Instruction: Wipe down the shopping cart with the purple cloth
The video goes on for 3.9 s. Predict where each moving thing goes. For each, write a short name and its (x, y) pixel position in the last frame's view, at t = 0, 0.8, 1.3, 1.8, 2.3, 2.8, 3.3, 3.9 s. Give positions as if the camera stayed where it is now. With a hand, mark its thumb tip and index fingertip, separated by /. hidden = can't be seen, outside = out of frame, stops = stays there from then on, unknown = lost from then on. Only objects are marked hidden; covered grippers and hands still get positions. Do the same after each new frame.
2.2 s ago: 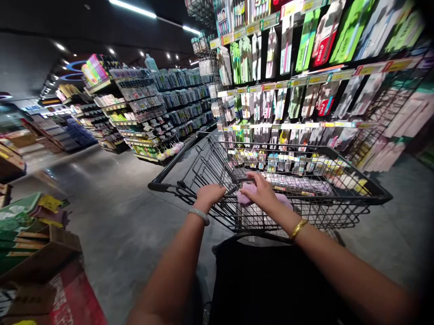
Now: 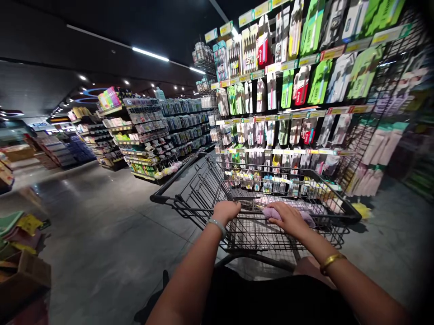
purple cloth: (275, 213) (266, 202) (267, 202) (281, 203) (295, 202) (291, 216) (279, 215) (278, 220)
black wire shopping cart: (251, 203) (245, 196) (247, 192) (247, 192) (249, 194) (251, 197) stops
left hand: (240, 203)/(234, 213) (234, 194)/(231, 202) (233, 192)/(230, 200) (266, 192)/(258, 202) (266, 195)/(258, 210) (262, 197)/(255, 210) stops
right hand: (270, 218)/(267, 206) (258, 206)/(259, 198) (262, 206)/(259, 196) (275, 206)/(275, 196) (293, 199)/(295, 200) (280, 206)/(286, 209) (269, 207)/(272, 208) (268, 205)/(267, 208)

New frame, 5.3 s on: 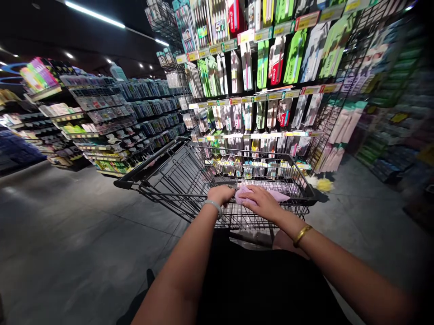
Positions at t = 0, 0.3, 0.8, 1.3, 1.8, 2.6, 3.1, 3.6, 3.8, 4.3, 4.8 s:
purple cloth: (258, 194) (251, 195) (248, 183) (265, 185) (251, 198) (251, 200) (256, 201) (244, 201) (244, 201) (246, 201) (247, 203)
left hand: (236, 189)/(230, 203) (236, 189)/(230, 204) (236, 191)/(230, 203) (236, 189)/(231, 201) (233, 191)/(230, 202) (234, 193)/(230, 203) (233, 192)/(230, 202) (230, 192)/(227, 204) (230, 192)/(227, 205) (234, 189)/(228, 197) (246, 187)/(239, 200)
right hand: (243, 203)/(239, 197) (247, 204)/(240, 188) (246, 187)/(246, 178) (270, 171)/(270, 170) (248, 200)/(247, 195) (251, 203)/(246, 198) (254, 202)/(251, 195) (245, 203)/(243, 196) (245, 203)/(243, 196) (247, 203)/(244, 197) (248, 205)/(246, 198)

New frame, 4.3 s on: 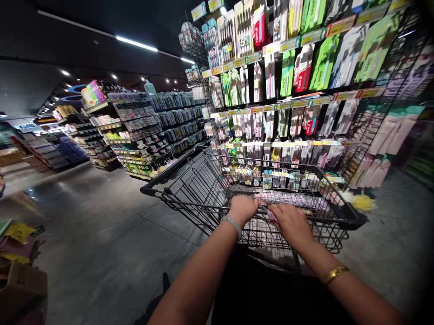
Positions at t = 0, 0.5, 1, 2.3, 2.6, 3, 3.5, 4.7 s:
purple cloth: (272, 215) (274, 217) (276, 217) (316, 216) (319, 218) (323, 219) (327, 219) (321, 241)
black wire shopping cart: (250, 200) (249, 201) (246, 198) (248, 196) (251, 198) (247, 200) (246, 199) (237, 203)
left hand: (258, 200)/(251, 208) (273, 199)/(263, 213) (270, 201)/(262, 211) (274, 201)/(264, 210) (307, 215)/(291, 216) (300, 217)/(289, 217) (298, 219)/(287, 220) (278, 230)/(268, 231)
right hand: (273, 217)/(270, 210) (275, 219)/(272, 211) (282, 222)/(279, 210) (318, 220)/(315, 210) (321, 223)/(312, 211) (324, 222)/(317, 214) (325, 221)/(317, 212) (317, 236)/(312, 227)

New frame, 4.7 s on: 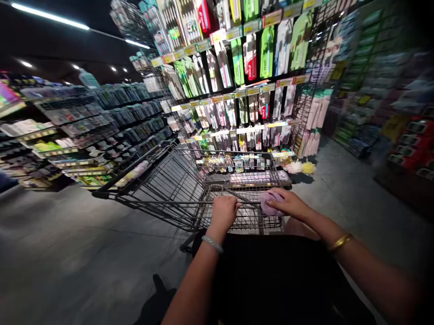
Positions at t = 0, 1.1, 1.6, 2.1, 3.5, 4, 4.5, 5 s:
purple cloth: (271, 202) hidden (270, 216) (272, 209) (284, 186) (280, 171) (281, 186) (270, 178)
black wire shopping cart: (207, 190) (209, 186) (211, 187) (213, 182) (216, 179) (214, 182) (214, 181) (215, 177)
left hand: (242, 203)/(236, 206) (261, 213)/(254, 213) (262, 212)/(255, 212) (265, 208)/(256, 210) (287, 198)/(271, 186) (290, 220)/(277, 198) (287, 219)/(273, 209) (270, 216)/(263, 193)

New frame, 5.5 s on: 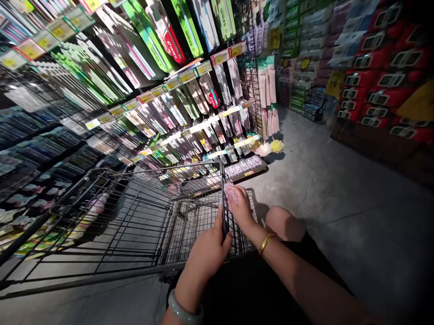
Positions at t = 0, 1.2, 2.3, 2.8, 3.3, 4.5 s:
purple cloth: (231, 193) (236, 201) (236, 219) (240, 220) (237, 209) (251, 219)
black wire shopping cart: (149, 226) (152, 222) (141, 240) (152, 235) (149, 231) (159, 229)
left hand: (229, 234)/(219, 208) (227, 234)/(219, 207) (229, 224)/(221, 201) (229, 210)/(218, 191) (214, 232)/(204, 231) (190, 230)/(184, 233)
right hand: (232, 198)/(228, 189) (236, 203)/(233, 197) (236, 227)/(232, 216) (233, 222)/(234, 210) (232, 217)/(236, 199) (248, 212)/(252, 199)

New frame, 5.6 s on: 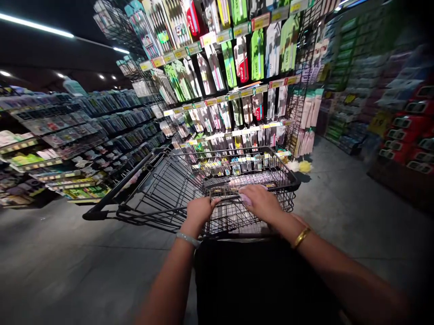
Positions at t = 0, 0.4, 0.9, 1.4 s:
purple cloth: (247, 197) (258, 192) (252, 202) (242, 207)
right hand: (252, 199)/(244, 192) (259, 206)/(248, 200) (256, 212)/(245, 210) (243, 221)/(234, 221)

